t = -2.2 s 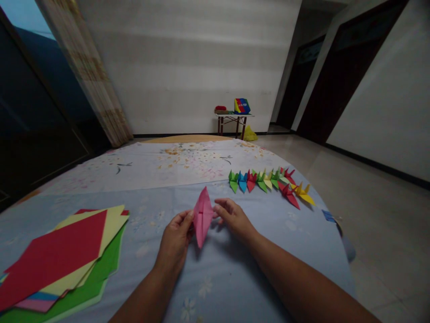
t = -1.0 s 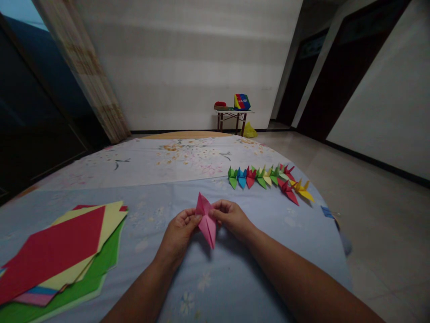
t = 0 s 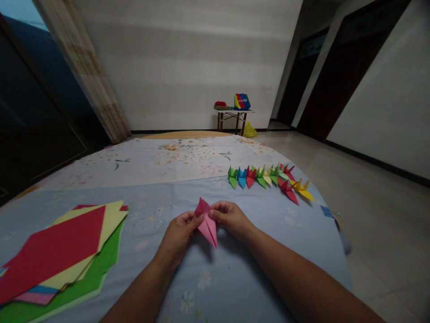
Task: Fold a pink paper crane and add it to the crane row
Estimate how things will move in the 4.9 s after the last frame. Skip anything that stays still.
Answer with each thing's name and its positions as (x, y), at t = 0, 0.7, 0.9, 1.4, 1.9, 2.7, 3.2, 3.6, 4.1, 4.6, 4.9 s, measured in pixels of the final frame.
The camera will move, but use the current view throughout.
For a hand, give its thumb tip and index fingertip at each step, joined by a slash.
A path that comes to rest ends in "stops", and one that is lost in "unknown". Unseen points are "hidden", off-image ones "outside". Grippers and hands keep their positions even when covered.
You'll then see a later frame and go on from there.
pink folded origami paper: (207, 222) (206, 226) (206, 228) (205, 230) (205, 232) (208, 220) (214, 222) stops
left hand: (206, 215)/(205, 218) (202, 211)/(202, 212) (200, 212)/(201, 215) (196, 207)/(199, 213) (196, 207)/(198, 212) (210, 222)/(206, 211) (210, 220)/(203, 219) (209, 218)/(204, 219) (207, 217)/(205, 219) (206, 214)/(208, 217) (207, 214)/(204, 214)
right hand: (209, 213)/(210, 213) (205, 226)/(206, 219) (205, 228)/(206, 221) (204, 232)/(205, 225) (204, 233)/(204, 226) (207, 217)/(209, 211) (213, 208)/(216, 208) stops

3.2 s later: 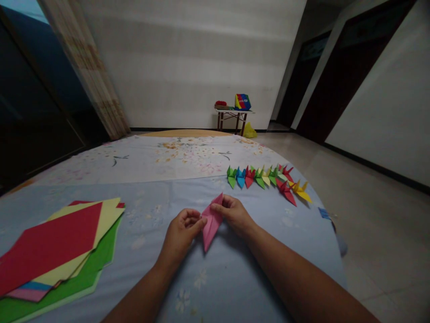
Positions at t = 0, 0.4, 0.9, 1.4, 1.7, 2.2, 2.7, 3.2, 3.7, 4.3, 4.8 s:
pink folded origami paper: (212, 221) (210, 221) (210, 222) (211, 221) (210, 221) (210, 221) (211, 222) (211, 228) stops
left hand: (207, 219)/(201, 217) (206, 217)/(202, 218) (205, 216)/(203, 218) (204, 213)/(206, 216) (205, 213)/(201, 213) (207, 217)/(201, 213) (211, 219)/(204, 213) (212, 233)/(203, 210) (211, 241)/(210, 228) (210, 248)/(209, 232) (212, 253)/(210, 234)
right hand: (211, 207)/(214, 207) (212, 207)/(214, 207) (211, 209)/(213, 208) (212, 206)/(214, 206) (211, 206)/(213, 206) (210, 207)/(212, 208) (210, 208)/(212, 207) (207, 216)/(209, 208) (206, 214)/(211, 205) (211, 215)/(213, 214) (210, 224)/(210, 215)

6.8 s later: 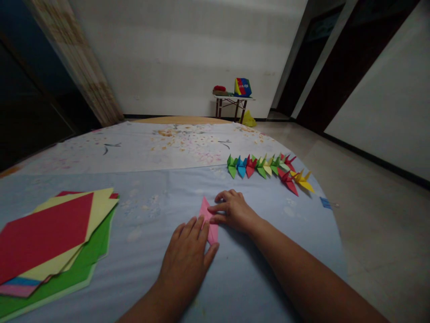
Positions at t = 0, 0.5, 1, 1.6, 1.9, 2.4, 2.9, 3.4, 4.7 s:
right hand: (210, 222)/(208, 211) (209, 221)/(207, 211) (203, 212)/(208, 208) (199, 207)/(209, 206) (199, 199)/(208, 200) (203, 204)/(212, 201) (205, 207)/(211, 202) (206, 207)/(211, 203) (203, 201)/(210, 200)

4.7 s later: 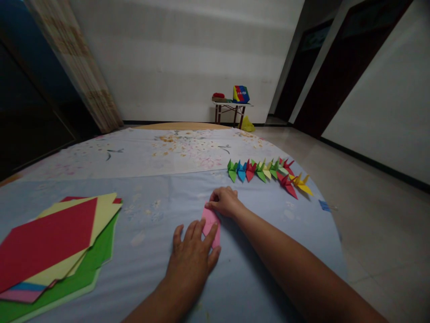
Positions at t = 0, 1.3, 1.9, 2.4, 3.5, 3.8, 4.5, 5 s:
left hand: (216, 246)/(217, 226) (194, 223)/(198, 213) (205, 229)/(207, 216) (204, 227)/(209, 220) (207, 228)/(209, 216) (214, 241)/(210, 216) stops
right hand: (205, 205)/(211, 204) (211, 229)/(208, 216) (211, 230)/(208, 217) (210, 230)/(207, 220) (214, 226)/(208, 216) (216, 234)/(209, 216) (217, 227)/(210, 214) (216, 225)/(209, 216)

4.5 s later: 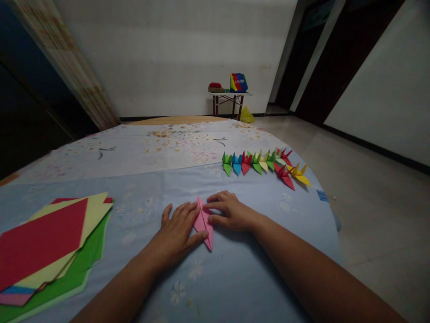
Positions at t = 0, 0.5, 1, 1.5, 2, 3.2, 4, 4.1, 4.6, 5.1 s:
left hand: (205, 234)/(203, 210) (207, 236)/(202, 211) (207, 236)/(202, 212) (206, 236)/(206, 216) (207, 236)/(207, 218) (207, 237)/(207, 218) (224, 276)/(212, 237) (225, 279)/(213, 239) (213, 252)/(210, 240) (198, 242)/(205, 233)
right hand: (209, 223)/(203, 210) (208, 221)/(202, 212) (207, 221)/(203, 213) (209, 215)/(201, 210) (205, 213)/(200, 206) (203, 208)/(199, 201) (201, 210)/(198, 203) (201, 210)/(198, 203) (215, 202)/(203, 197) (207, 214)/(199, 207)

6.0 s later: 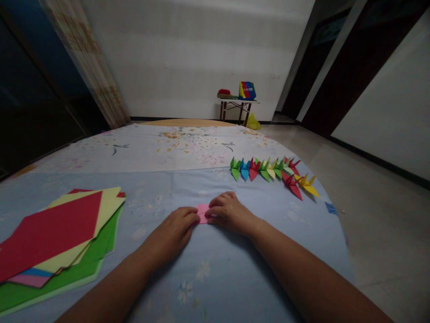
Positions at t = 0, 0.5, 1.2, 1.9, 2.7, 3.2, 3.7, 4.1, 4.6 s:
left hand: (193, 226)/(201, 222) (201, 228)/(201, 226) (203, 225)/(203, 227) (203, 224)/(203, 230) (200, 232)/(208, 228) (202, 233)/(208, 229) (200, 233)/(203, 234) (200, 233)/(203, 235) (195, 233)/(203, 234)
right hand: (208, 223)/(206, 218) (208, 223)/(208, 221) (207, 226)/(208, 225) (208, 220)/(211, 220) (209, 218)/(216, 218) (209, 219)/(215, 217) (208, 217)/(216, 212) (216, 215)/(220, 207) (211, 216)/(219, 203)

